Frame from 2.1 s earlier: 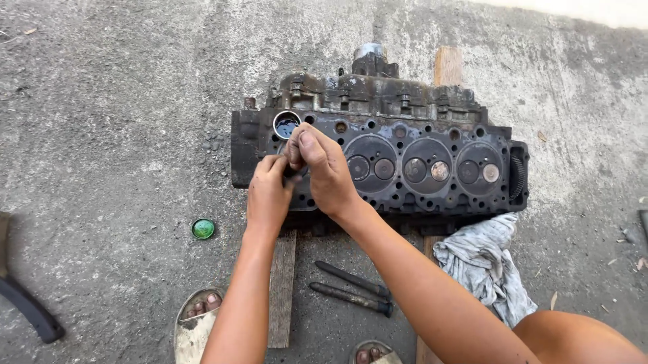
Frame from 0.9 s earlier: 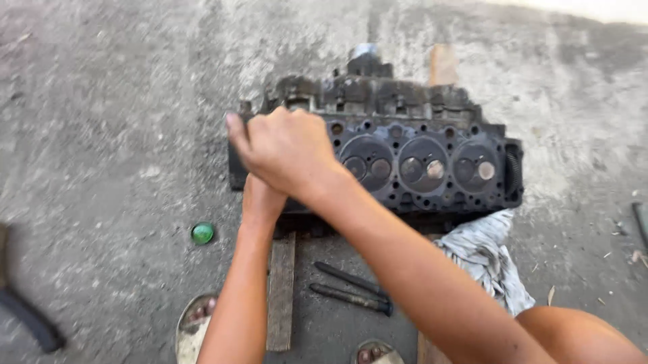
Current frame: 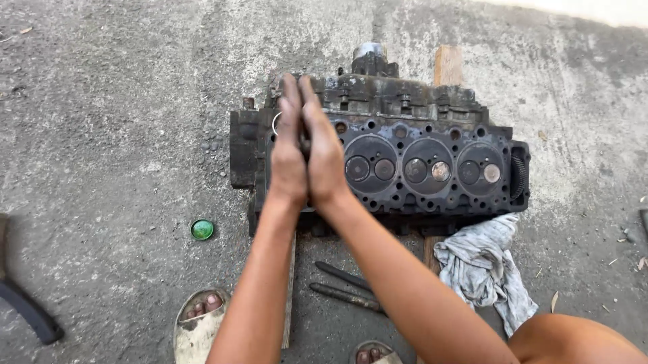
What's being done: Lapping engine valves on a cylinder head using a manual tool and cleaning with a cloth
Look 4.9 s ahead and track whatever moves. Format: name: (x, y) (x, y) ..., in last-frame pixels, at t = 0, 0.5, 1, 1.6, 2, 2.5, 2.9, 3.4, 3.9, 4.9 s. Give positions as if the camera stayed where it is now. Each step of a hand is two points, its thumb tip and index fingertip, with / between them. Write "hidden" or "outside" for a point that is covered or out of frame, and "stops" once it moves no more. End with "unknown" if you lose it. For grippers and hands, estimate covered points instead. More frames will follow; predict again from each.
wooden valve lapping stick with suction cup: (305, 148) (297, 138) (293, 151) (291, 165) hidden hidden hidden (292, 148) (295, 150) (298, 154)
left hand: (310, 126)/(306, 109) (285, 119)/(286, 95) (263, 109)/(270, 77) (295, 180)/(288, 169) (274, 176)/(279, 170) (279, 170)/(277, 155) (249, 154)/(243, 130) (242, 107)/(249, 73) (286, 105)/(283, 68) (284, 178)/(284, 164)
right hand: (302, 107)/(294, 77) (301, 97)/(289, 66) (298, 116)/(282, 104) (289, 123)/(289, 168) (233, 120)/(255, 139) (218, 148)/(254, 156) (194, 135)/(213, 154) (288, 101)/(285, 73) (283, 117)/(272, 88) (277, 128)/(291, 167)

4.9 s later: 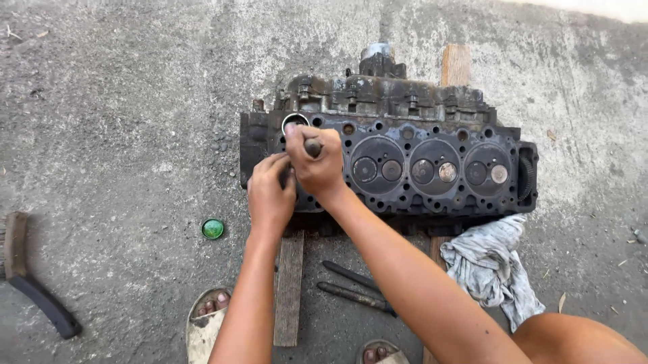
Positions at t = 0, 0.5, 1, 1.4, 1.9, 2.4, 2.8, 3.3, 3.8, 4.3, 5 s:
wooden valve lapping stick with suction cup: (309, 151) (306, 134) (306, 139) (316, 138) (302, 163) (302, 161) (300, 147) (324, 151) (314, 157) (310, 159) (304, 158)
left hand: (294, 175)/(294, 161) (288, 117)/(289, 88) (296, 110)/(292, 78) (307, 163)/(299, 136) (295, 179)/(295, 170) (266, 142)/(276, 118) (290, 134)/(288, 108) (306, 160)/(296, 135) (305, 179)/(296, 162) (302, 181)/(297, 162) (298, 130)/(298, 101)
right hand: (290, 125)/(303, 163) (311, 131)/(293, 133) (318, 126)/(288, 100) (300, 126)/(316, 152) (286, 150)/(293, 168) (298, 166)/(297, 173) (309, 149)/(281, 139) (315, 120)/(321, 155) (303, 129)/(311, 164) (301, 129)/(307, 165) (301, 129)/(286, 103)

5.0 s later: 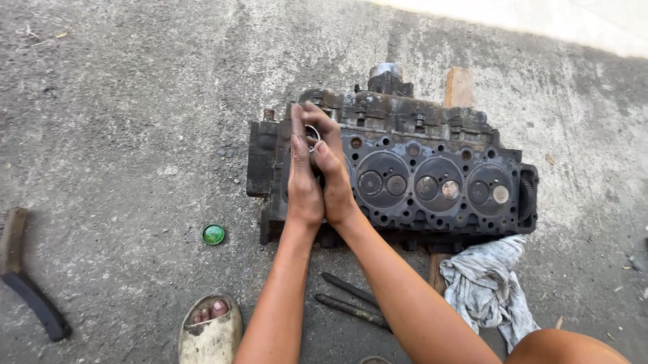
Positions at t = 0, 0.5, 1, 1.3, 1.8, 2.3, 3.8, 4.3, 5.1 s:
wooden valve lapping stick with suction cup: (317, 170) (323, 157) (325, 171) (319, 175) (310, 175) (304, 178) (326, 175) (329, 174) (320, 159)
left hand: (312, 142)/(312, 114) (327, 135)/(322, 102) (310, 141)/(309, 106) (286, 182)/(296, 164) (313, 197)/(301, 176) (300, 184)/(300, 168) (305, 195)/(293, 164) (314, 206)/(300, 175) (307, 149)/(302, 115)
right hand: (317, 142)/(302, 116) (332, 137)/(319, 101) (331, 153)/(303, 114) (340, 139)/(329, 172) (318, 150)/(321, 184) (320, 152)/(318, 184) (317, 143)/(320, 176) (318, 146)/(324, 183) (327, 163)/(308, 163)

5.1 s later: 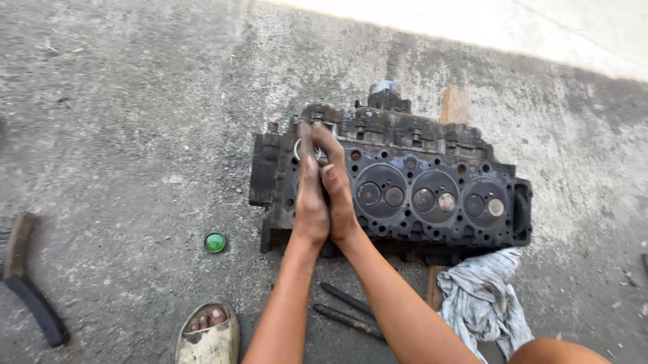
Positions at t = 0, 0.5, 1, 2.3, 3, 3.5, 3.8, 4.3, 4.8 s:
wooden valve lapping stick with suction cup: (323, 167) (344, 175) (369, 200) (296, 244) (296, 235) (279, 222) stops
stained white cloth: (483, 300) (483, 300) (483, 300) (495, 307) (352, 254) (332, 236) (322, 239) (323, 236) (322, 245)
left hand: (311, 157)/(307, 125) (325, 143)/(316, 116) (325, 215)/(326, 193) (311, 250)/(309, 243) (312, 238)/(303, 219) (291, 225)/(283, 216) stops
right hand: (329, 169)/(312, 170) (356, 153)/(335, 124) (449, 163)/(425, 175) (491, 263)/(514, 281) (335, 191)/(346, 177) (333, 189)/(343, 175) (318, 197)/(319, 186) (327, 190)/(330, 176) (314, 202)/(311, 192)

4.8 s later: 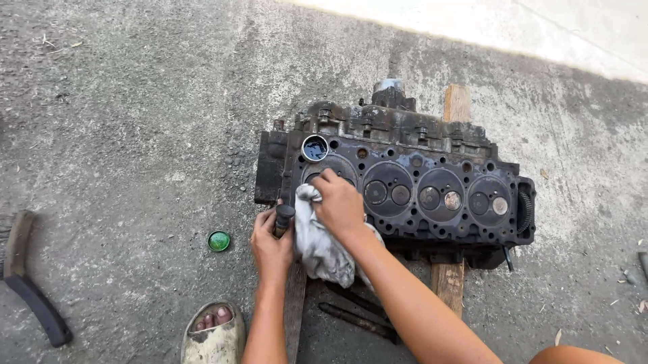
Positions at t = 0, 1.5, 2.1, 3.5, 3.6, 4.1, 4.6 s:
wooden valve lapping stick with suction cup: (282, 220) (272, 276) (278, 273) (275, 258) (279, 256) (280, 255) (292, 279)
stained white cloth: (326, 243) (353, 270) (360, 291) (346, 253) (338, 245) (337, 242) (387, 300)
left hand: (295, 223)/(286, 210) (296, 255)/(303, 240) (304, 257)/(316, 241) (289, 243)/(282, 222) (290, 245)/(286, 227) (291, 251)/(285, 232) (285, 242)/(281, 228)
right hand: (317, 200)/(314, 190) (334, 239)/(327, 222) (331, 264)/(325, 245) (352, 200)/(352, 192) (344, 193)/(345, 179) (334, 192)/(343, 175) (402, 258)/(397, 253)

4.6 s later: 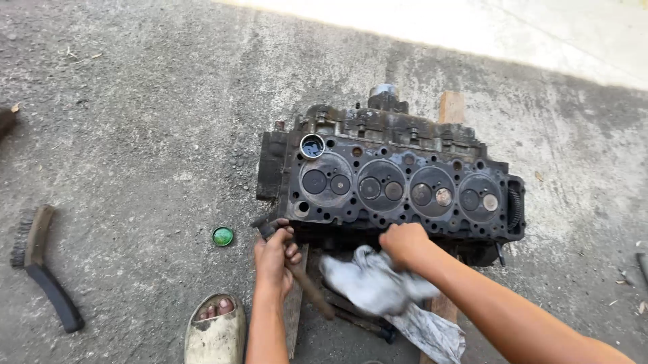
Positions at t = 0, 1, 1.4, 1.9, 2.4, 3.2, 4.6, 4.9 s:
wooden valve lapping stick with suction cup: (294, 268) (360, 152) (337, 176) hidden hidden hidden (317, 180) (327, 171)
stained white cloth: (385, 291) (374, 265) stops
left hand: (289, 233)/(285, 220) (291, 228)/(281, 218) (291, 234)/(282, 221) (352, 164)/(361, 148) (344, 157)/(352, 159) (340, 145)/(356, 145) (321, 196)/(318, 181) (319, 189)/(320, 172)
right hand: (400, 253)/(396, 249) (347, 142)/(345, 164) (326, 165)/(330, 181) (327, 161)/(337, 187) (323, 175)/(335, 174) (332, 191)/(325, 160) (334, 130)/(323, 173) (348, 128)/(346, 166)

